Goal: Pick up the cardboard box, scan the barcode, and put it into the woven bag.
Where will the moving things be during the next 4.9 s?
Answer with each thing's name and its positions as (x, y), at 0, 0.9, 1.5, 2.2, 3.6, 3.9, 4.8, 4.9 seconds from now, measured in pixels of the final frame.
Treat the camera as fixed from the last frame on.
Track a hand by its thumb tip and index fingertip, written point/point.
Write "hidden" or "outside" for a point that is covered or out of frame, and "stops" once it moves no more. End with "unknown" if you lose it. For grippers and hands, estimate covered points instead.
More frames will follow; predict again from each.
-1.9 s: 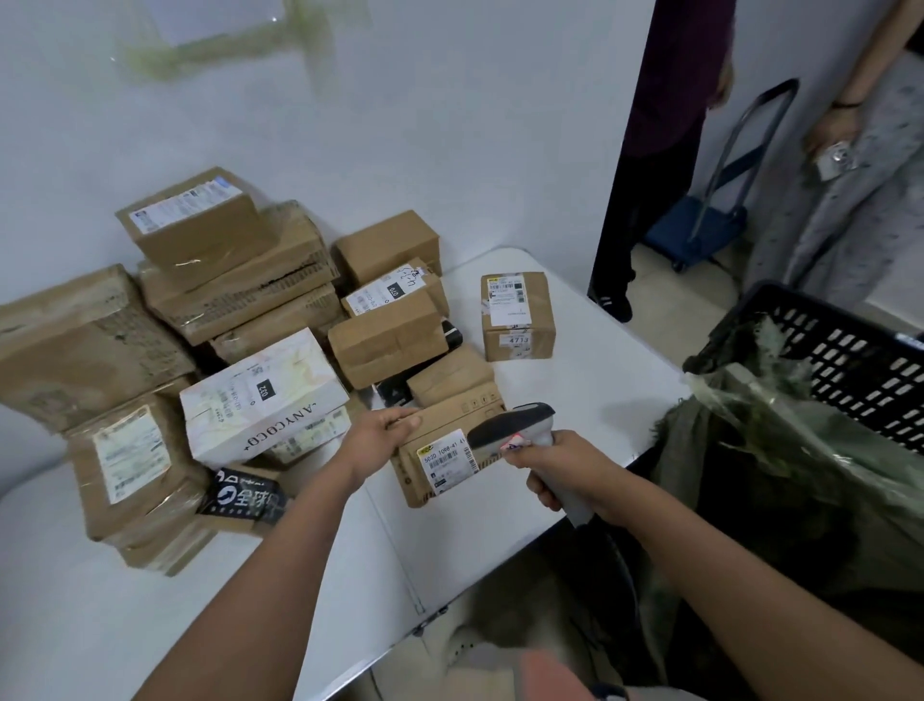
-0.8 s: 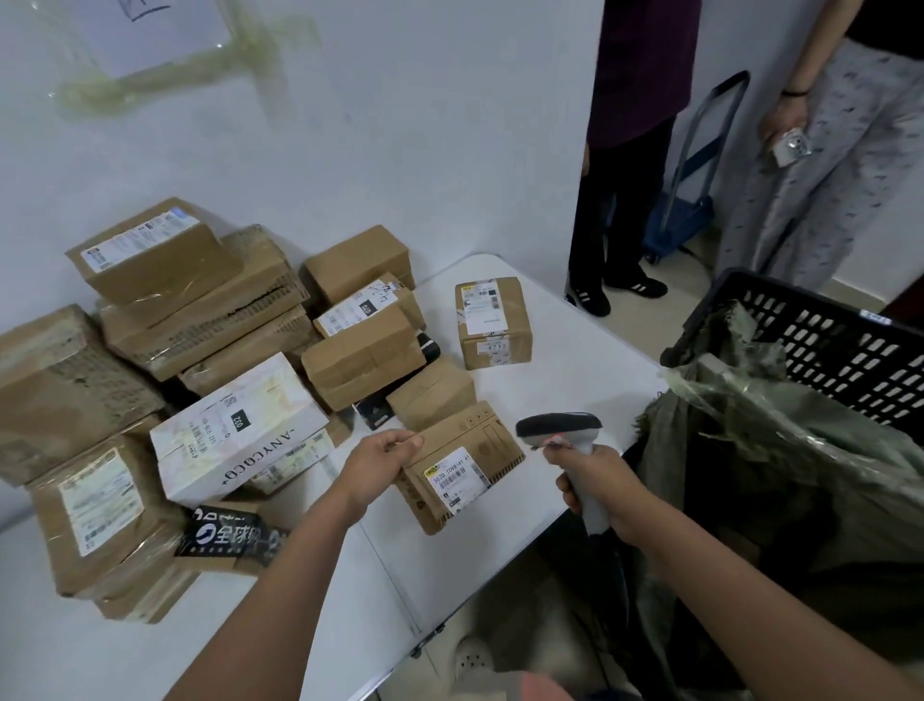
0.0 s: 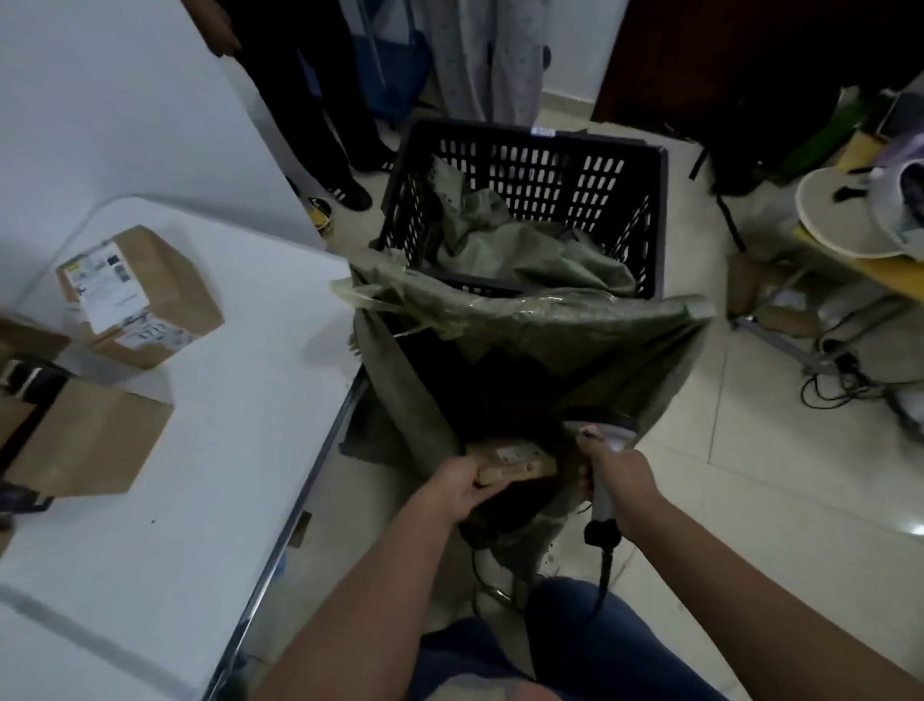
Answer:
handheld barcode scanner: (602, 451) (410, 424) (11, 577) (10, 566) (14, 494) (11, 495) (335, 396) (408, 411)
cardboard box with black printed tape: outside outside outside (37, 650) (75, 492) (63, 487) (195, 482) (256, 482)
left hand: (489, 465)/(498, 462) (333, 465)/(340, 462) outside outside outside outside (31, 510)/(85, 515) (119, 497)/(165, 508)
right hand: (578, 441)/(581, 458) (383, 431)/(391, 450) outside/(16, 610) outside/(13, 604) (4, 532)/(58, 539) outside/(59, 541) (305, 410)/(317, 429) (380, 412)/(390, 432)

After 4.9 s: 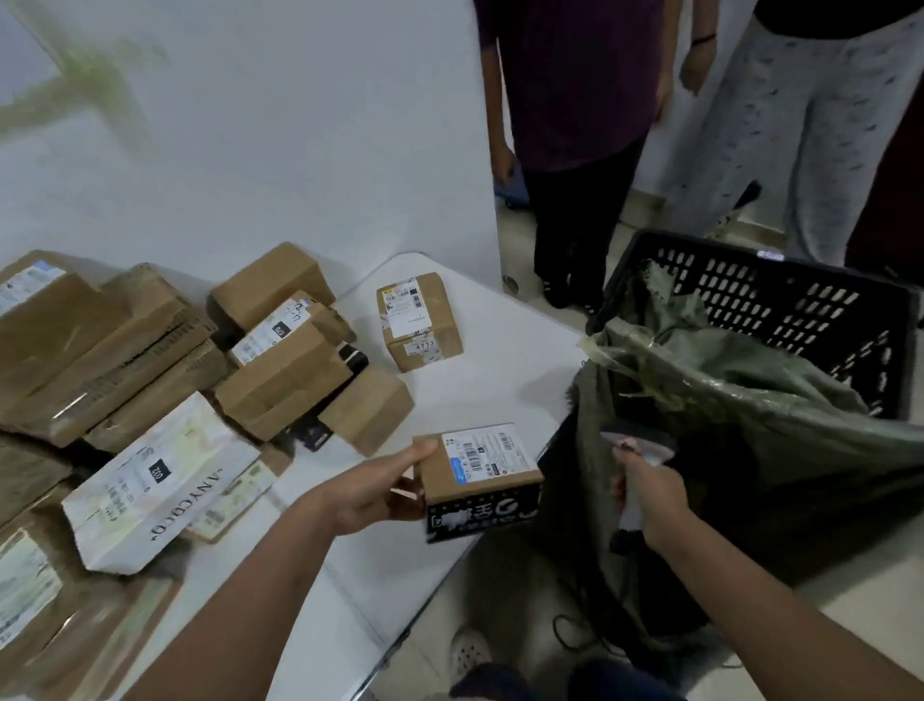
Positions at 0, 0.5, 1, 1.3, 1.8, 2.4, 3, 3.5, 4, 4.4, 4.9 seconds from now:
handheld barcode scanner: (637, 458) (833, 557) (818, 530) (738, 488) (401, 432) (148, 487) (152, 491) (204, 496) (379, 427) (432, 370) (391, 346)
cardboard box with black printed tape: (478, 480) (689, 571) hidden hidden hidden hidden hidden hidden hidden hidden hidden
taped cardboard box with yellowish label: (32, 595) (32, 595) (32, 595) (32, 595) (32, 595) (12, 597) (33, 595) (34, 647) (306, 472) (327, 418) (292, 344)
left hand: (438, 445)/(447, 467) (690, 537)/(696, 573) (656, 482)/(656, 511) (609, 477)/(610, 496) (322, 491)/(329, 483) (23, 585)/outside (23, 610)/outside outside (306, 522)/(259, 498) (331, 482)/(267, 429) (304, 411)/(237, 349)
right hand: (611, 451)/(613, 471) (797, 527)/(793, 570) (787, 521)/(791, 543) (707, 487)/(713, 509) (380, 450)/(392, 464) (130, 513)/(152, 525) (131, 519)/(152, 527) (176, 527)/(189, 527) (348, 436)/(356, 449) (400, 384)/(406, 392) (360, 363)/(371, 380)

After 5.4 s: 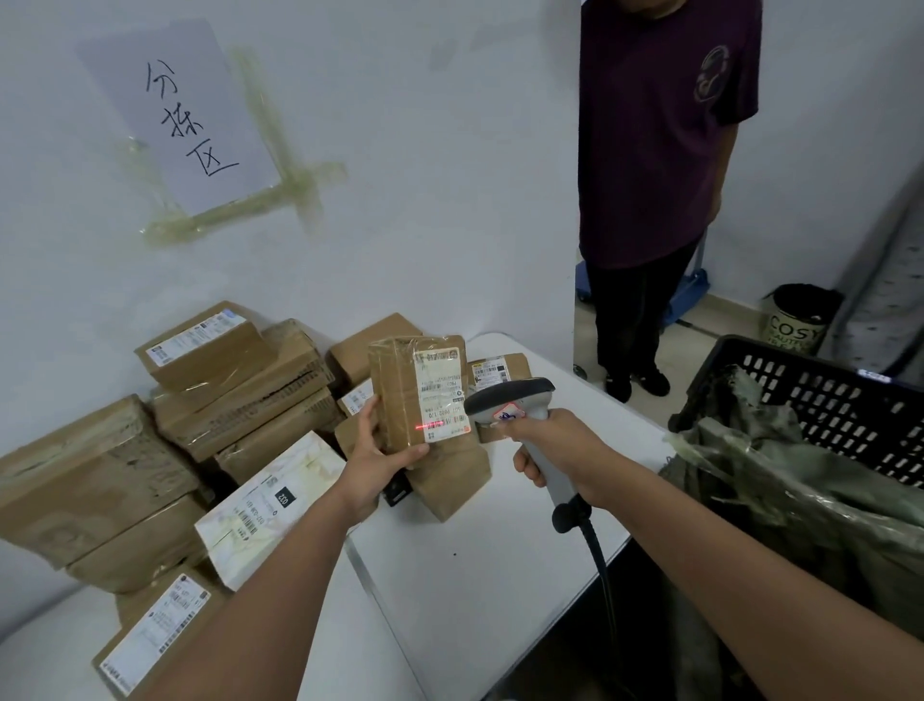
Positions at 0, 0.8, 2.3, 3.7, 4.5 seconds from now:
handheld barcode scanner: (524, 415) (722, 536) (893, 647) (377, 463) (358, 475)
taped cardboard box with yellowish label: (424, 395) (579, 490) hidden hidden hidden
white ANYCOCO box: (271, 509) (271, 509) hidden (279, 508) (248, 527)
left hand: (427, 452)/(383, 397) (542, 507)/(526, 484) (738, 597)/(735, 622) (246, 520)/(247, 550) (200, 522)/(188, 501)
right hand: (501, 427)/(509, 440) (694, 529)/(697, 557) (857, 636)/(860, 657) (359, 474)/(369, 492) (338, 491)/(350, 510)

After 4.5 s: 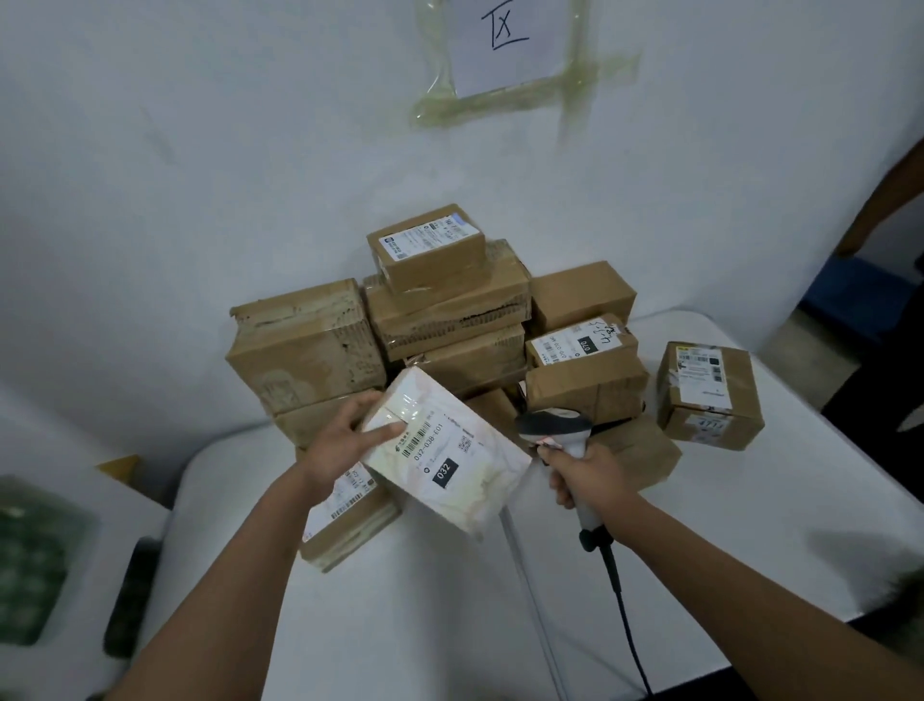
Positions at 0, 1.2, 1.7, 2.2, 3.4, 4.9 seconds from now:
handheld barcode scanner: (564, 439) (759, 501) (782, 516) outside outside (718, 418)
white ANYCOCO box: (446, 451) (651, 514) (658, 524) outside outside hidden
left hand: (405, 429)/(390, 401) (614, 406)/(594, 397) (626, 414)/(594, 402) (821, 569)/(797, 599) outside (574, 421)/(585, 357)
right hand: (538, 448)/(548, 473) (728, 514)/(730, 541) (746, 522)/(751, 555) outside outside (691, 421)/(694, 442)

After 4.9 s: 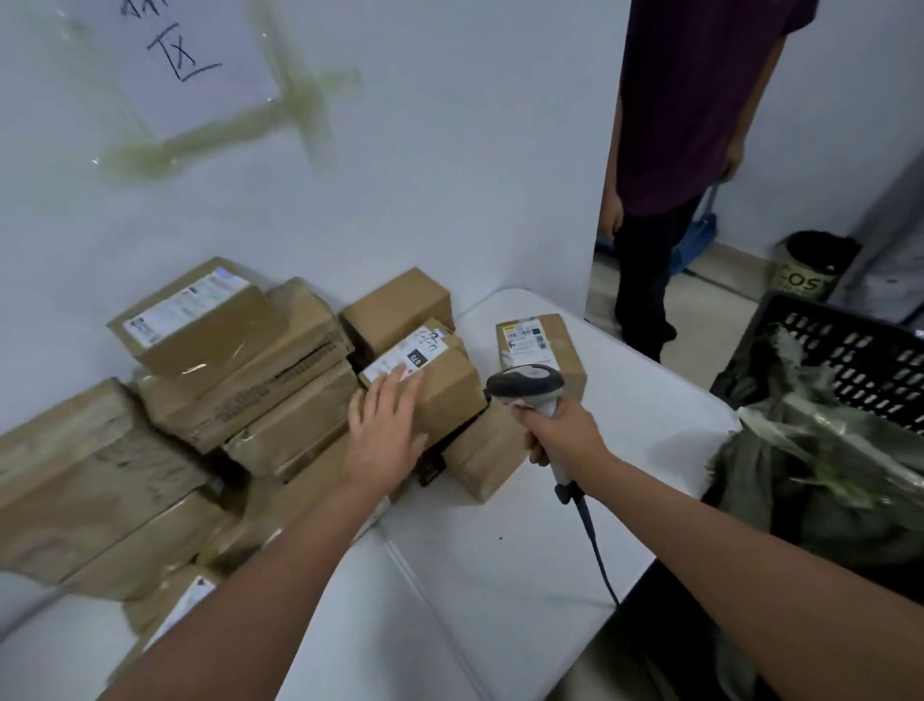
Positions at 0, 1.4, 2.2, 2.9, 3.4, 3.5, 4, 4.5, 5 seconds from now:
handheld barcode scanner: (534, 396) (564, 420) (679, 426) (692, 424) outside outside outside outside (859, 544)
oblong brown cardboard box: (436, 400) (454, 446) (543, 402) (554, 398) (737, 549) (790, 592) (840, 610) hidden hidden
left hand: (423, 441)/(411, 375) (427, 474)/(402, 438) (517, 439)/(470, 401) (526, 433)/(480, 394) (685, 555)/(662, 543) (738, 591)/(720, 586) (837, 620)/(836, 647) (835, 621)/(816, 640) (720, 571)/(712, 572)
right hand: (514, 408)/(524, 425) (538, 430)/(546, 449) (655, 442)/(654, 455) (668, 439)/(667, 450) (891, 570)/(889, 596) outside outside outside (828, 547)/(835, 575)

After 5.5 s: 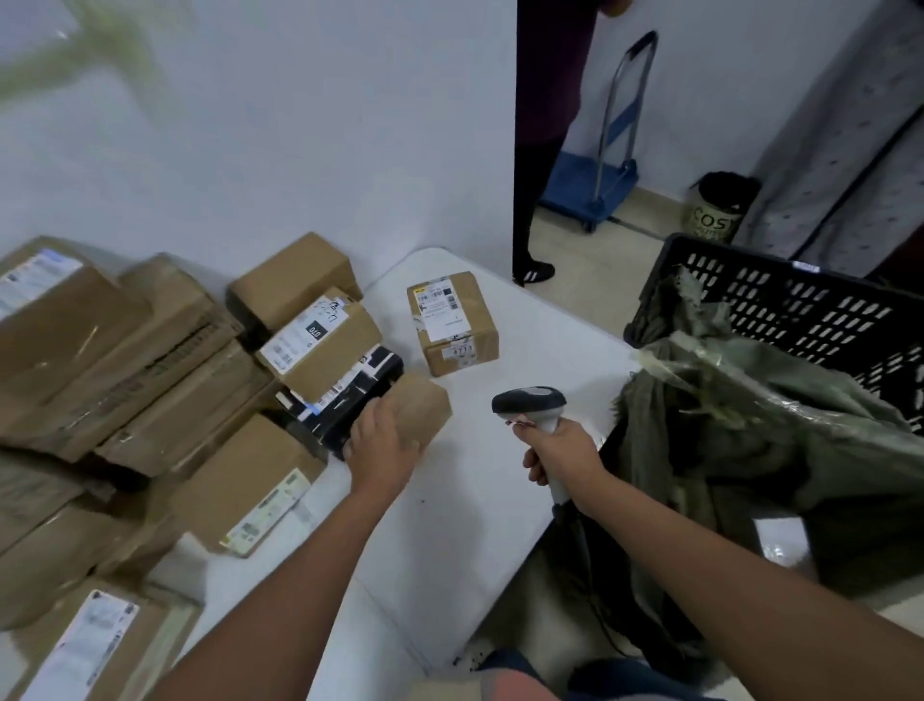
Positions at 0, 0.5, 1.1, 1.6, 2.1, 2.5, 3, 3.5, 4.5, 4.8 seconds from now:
handheld barcode scanner: (537, 415) (521, 420) (529, 431) (545, 451) (589, 457) (636, 409) (676, 397) (676, 399) (856, 512) (889, 549)
small brown cardboard box labeled 032: (414, 411) (425, 429) (444, 450) (460, 474) (496, 484) (498, 430) (520, 404) (524, 401) (668, 497) (724, 567)
left hand: (415, 441)/(387, 403) (407, 500)/(406, 439) (439, 487)/(393, 446) (463, 499)/(437, 476) (493, 512)/(458, 451) (514, 464)/(473, 436) (547, 440)/(514, 423) (549, 436)/(516, 415) (680, 499)/(673, 512) (746, 550)/(729, 574)
right hand: (516, 426)/(521, 441) (499, 426)/(503, 441) (506, 442)/(510, 455) (518, 457)/(522, 471) (561, 462)/(563, 476) (605, 419)/(607, 436) (645, 407)/(651, 424) (641, 407)/(654, 427) (826, 497)/(819, 521) (860, 530)/(864, 558)

